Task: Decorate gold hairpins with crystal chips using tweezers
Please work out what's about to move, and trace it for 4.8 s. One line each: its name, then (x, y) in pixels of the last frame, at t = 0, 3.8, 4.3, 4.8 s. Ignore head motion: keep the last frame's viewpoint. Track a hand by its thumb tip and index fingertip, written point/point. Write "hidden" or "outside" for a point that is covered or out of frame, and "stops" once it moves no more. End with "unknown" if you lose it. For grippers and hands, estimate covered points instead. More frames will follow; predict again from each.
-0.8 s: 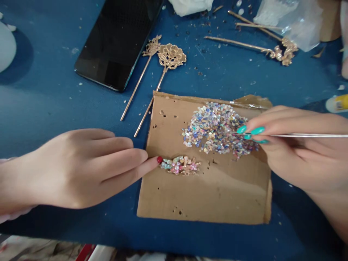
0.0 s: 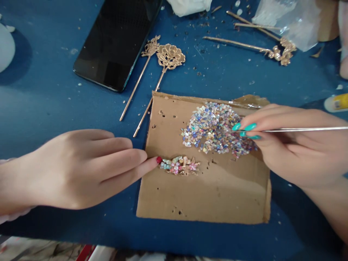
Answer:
gold hairpin decorated with crystal chips: (178, 165) hidden hidden (179, 174)
metal tweezers: (285, 130) (255, 190) (254, 192) (270, 186)
right hand: (241, 131)/(245, 130) (215, 176)/(207, 181) (217, 178)/(207, 186) (215, 177)/(217, 189)

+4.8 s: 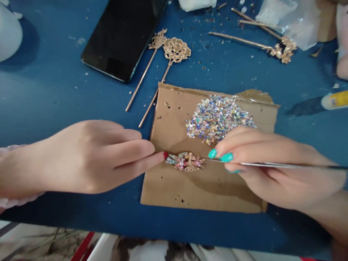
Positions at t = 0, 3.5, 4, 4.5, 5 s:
gold hairpin decorated with crystal chips: (184, 162) (192, 184) (192, 184) (191, 186) (190, 182)
metal tweezers: (272, 165) hidden hidden hidden outside
left hand: (142, 162)/(155, 160) (152, 187)/(165, 173) (151, 188)/(164, 172) (152, 192)/(168, 176) (153, 186)/(168, 170)

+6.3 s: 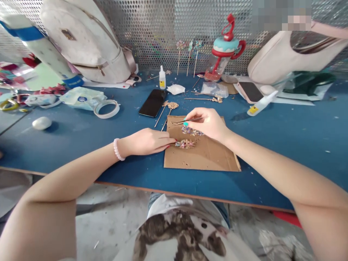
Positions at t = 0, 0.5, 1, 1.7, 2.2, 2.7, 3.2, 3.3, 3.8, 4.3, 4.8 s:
metal tweezers: (186, 121) (195, 119) (193, 120) (192, 121) (193, 121) (192, 121) (194, 123) (195, 126) (197, 145) (196, 147) (196, 149)
right hand: (185, 124)/(186, 122) (190, 124)/(193, 117) (188, 125)/(191, 123) (188, 125)/(189, 123) (188, 125)/(190, 125) (186, 125)/(189, 125) (187, 127)/(190, 125) (188, 131)/(192, 128) (190, 149)/(189, 149) (190, 150)/(187, 150) (189, 151)/(188, 152)

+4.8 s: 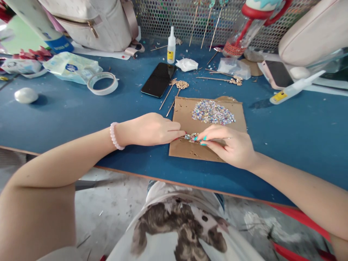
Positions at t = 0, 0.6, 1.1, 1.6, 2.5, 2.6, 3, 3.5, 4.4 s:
metal tweezers: (212, 139) (211, 141) (210, 141) (210, 140) (240, 97) (236, 101) (229, 108) (231, 105) (234, 104)
left hand: (176, 134)/(183, 134) (176, 134)/(182, 134) (174, 134)/(181, 134) (175, 134)/(182, 133) (178, 134)/(183, 129) (178, 132)/(179, 129) (178, 131)/(171, 131) stops
right hand: (202, 141)/(202, 142) (202, 142)/(200, 144) (202, 142)/(199, 144) (202, 141)/(200, 143) (226, 102)/(228, 100) (223, 105)/(225, 104) (219, 111)/(217, 113) (224, 109)/(222, 110) (225, 107)/(224, 108)

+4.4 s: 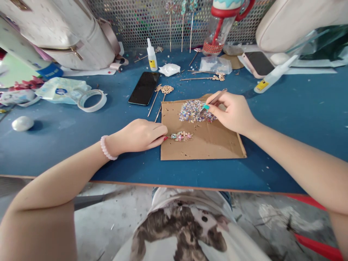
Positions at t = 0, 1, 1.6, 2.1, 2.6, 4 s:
metal tweezers: (213, 101) (216, 99) (216, 99) (216, 99) (217, 99) (206, 112)
right hand: (207, 106)/(205, 106) (209, 104)/(207, 104) (209, 104)/(206, 104) (208, 104)/(206, 106) (209, 103)/(206, 105) (200, 118)/(197, 117)

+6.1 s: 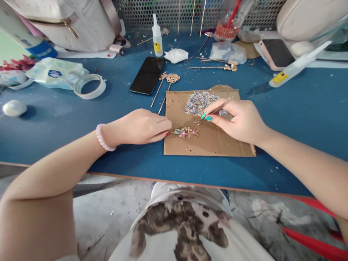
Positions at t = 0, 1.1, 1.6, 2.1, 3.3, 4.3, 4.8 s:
metal tweezers: (214, 110) (214, 112) (214, 112) (214, 114) (205, 128) stops
left hand: (168, 131)/(159, 133) (168, 132)/(160, 133) (168, 132)/(160, 133) (169, 132)/(160, 133) (172, 137)/(162, 143) stops
right hand: (206, 116)/(203, 117) (206, 116)/(204, 118) (205, 117)/(205, 118) (206, 117)/(205, 119) (197, 130)/(193, 135) stops

